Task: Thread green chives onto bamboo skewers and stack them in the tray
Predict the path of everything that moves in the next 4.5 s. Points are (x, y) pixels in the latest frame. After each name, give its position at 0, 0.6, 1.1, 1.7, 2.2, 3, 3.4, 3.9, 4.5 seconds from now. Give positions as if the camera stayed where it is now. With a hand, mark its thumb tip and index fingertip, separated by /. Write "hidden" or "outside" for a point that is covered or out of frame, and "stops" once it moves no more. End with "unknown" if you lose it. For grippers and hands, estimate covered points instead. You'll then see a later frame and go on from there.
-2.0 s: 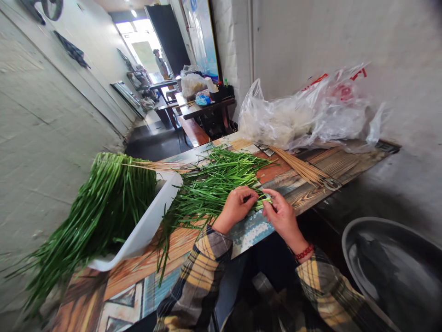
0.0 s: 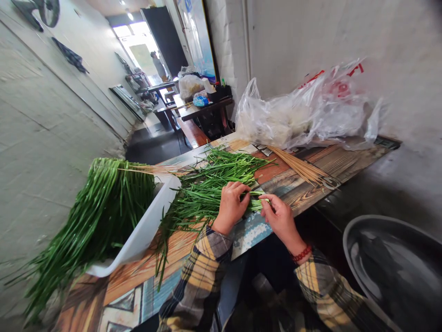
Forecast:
bamboo skewer with threaded chives: (260, 206) (260, 206) (261, 206) (260, 206) (261, 206) (260, 206) (260, 206) (262, 203) (257, 195)
green chive stalk: (242, 193) (241, 196) (242, 198) (242, 199) (242, 199) (243, 200) (243, 200) (247, 204) hidden
left hand: (249, 194)/(252, 193) (251, 196)/(253, 198) (254, 198)/(257, 199) (255, 198)/(259, 199) (255, 198)/(259, 200) (255, 198)/(259, 200) (256, 198)/(259, 202) (260, 202)/(262, 206) (253, 195)/(250, 206)
right hand: (262, 201)/(259, 200) (262, 202)/(259, 200) (262, 200)/(260, 199) (262, 201)/(260, 200) (262, 201)/(259, 200) (263, 202)/(259, 201) (263, 202)/(262, 194) (268, 201)/(262, 197) (261, 205)/(258, 212)

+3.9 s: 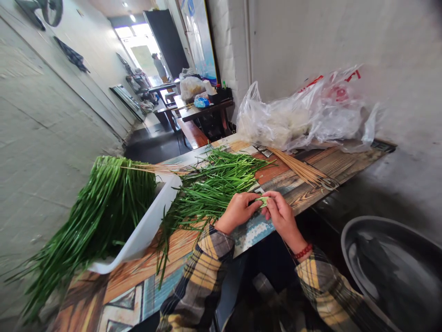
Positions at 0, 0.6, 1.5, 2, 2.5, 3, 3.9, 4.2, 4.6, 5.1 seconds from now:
bamboo skewer with threaded chives: (263, 202) (259, 194) (263, 202) (258, 212) (257, 214) (259, 209) stops
left hand: (262, 202)/(263, 206) (255, 194)/(252, 205) (259, 199)/(261, 202) (250, 204)/(253, 204) (248, 205)/(248, 208) (252, 197)/(259, 195) (255, 197)/(258, 199) stops
right hand: (269, 200)/(263, 197) (262, 204)/(259, 212) (264, 199)/(263, 195) (260, 207)/(259, 207) (259, 207)/(258, 209) (262, 203)/(260, 202) (263, 202)/(259, 200) (263, 203)/(258, 200) (263, 202)/(258, 199) (263, 202)/(261, 193)

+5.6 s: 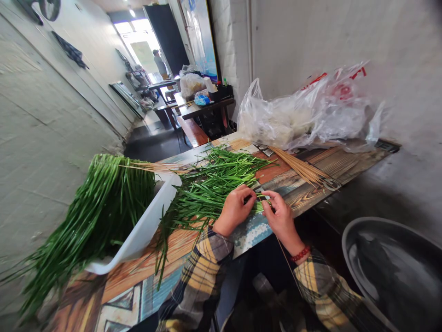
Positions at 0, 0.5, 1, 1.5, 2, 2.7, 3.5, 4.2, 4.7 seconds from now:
left hand: (254, 198)/(257, 202) (248, 191)/(252, 193) (249, 199)/(251, 200) (248, 200)/(250, 202) (248, 196)/(249, 196) (254, 195)/(256, 199) stops

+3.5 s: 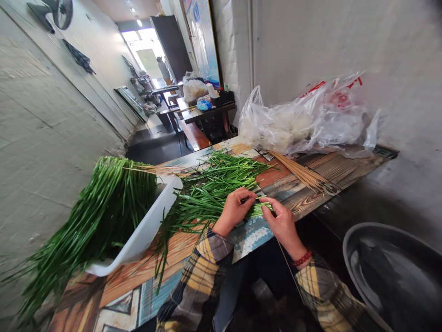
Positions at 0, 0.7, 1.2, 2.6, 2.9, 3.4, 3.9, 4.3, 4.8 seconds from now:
right hand: (264, 206)/(259, 201) (264, 206)/(265, 193) (262, 207)/(264, 203) (262, 207)/(261, 202) (262, 207)/(261, 202) (263, 207)/(261, 201) (263, 206)/(262, 201) (263, 207)/(264, 195) (263, 205)/(265, 199)

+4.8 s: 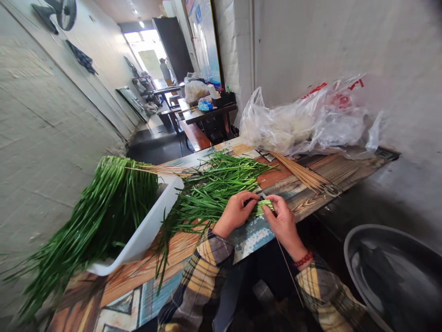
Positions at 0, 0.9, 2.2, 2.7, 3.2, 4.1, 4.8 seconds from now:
bamboo skewer with threaded chives: (262, 207) (259, 215) (257, 216) (258, 213) (261, 213) stops
left hand: (256, 202)/(262, 202) (247, 195)/(253, 195) (235, 201)/(236, 204) (252, 200)/(255, 199) (255, 200)/(259, 196) (255, 203)/(257, 205) (254, 201)/(256, 198)
right hand: (264, 206)/(266, 199) (263, 209)/(261, 211) (262, 211)/(260, 213) (263, 209)/(260, 209) (265, 206)/(261, 205) stops

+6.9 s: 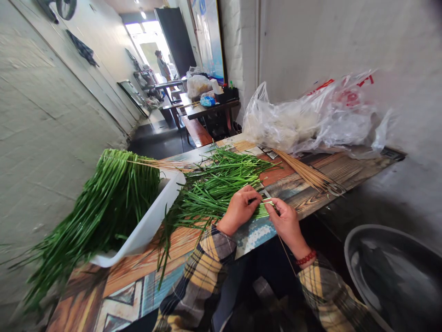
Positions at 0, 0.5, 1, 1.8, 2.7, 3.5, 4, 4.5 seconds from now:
green chive stalk: hidden hidden hidden hidden (235, 193) (244, 196) (246, 199) (246, 199)
left hand: (260, 200)/(264, 205) (259, 199)/(262, 204) (261, 200)/(262, 204) (262, 202)/(265, 206) (240, 191)/(244, 191) (253, 194)/(257, 193) (255, 198)/(262, 198) (257, 199)/(264, 200)

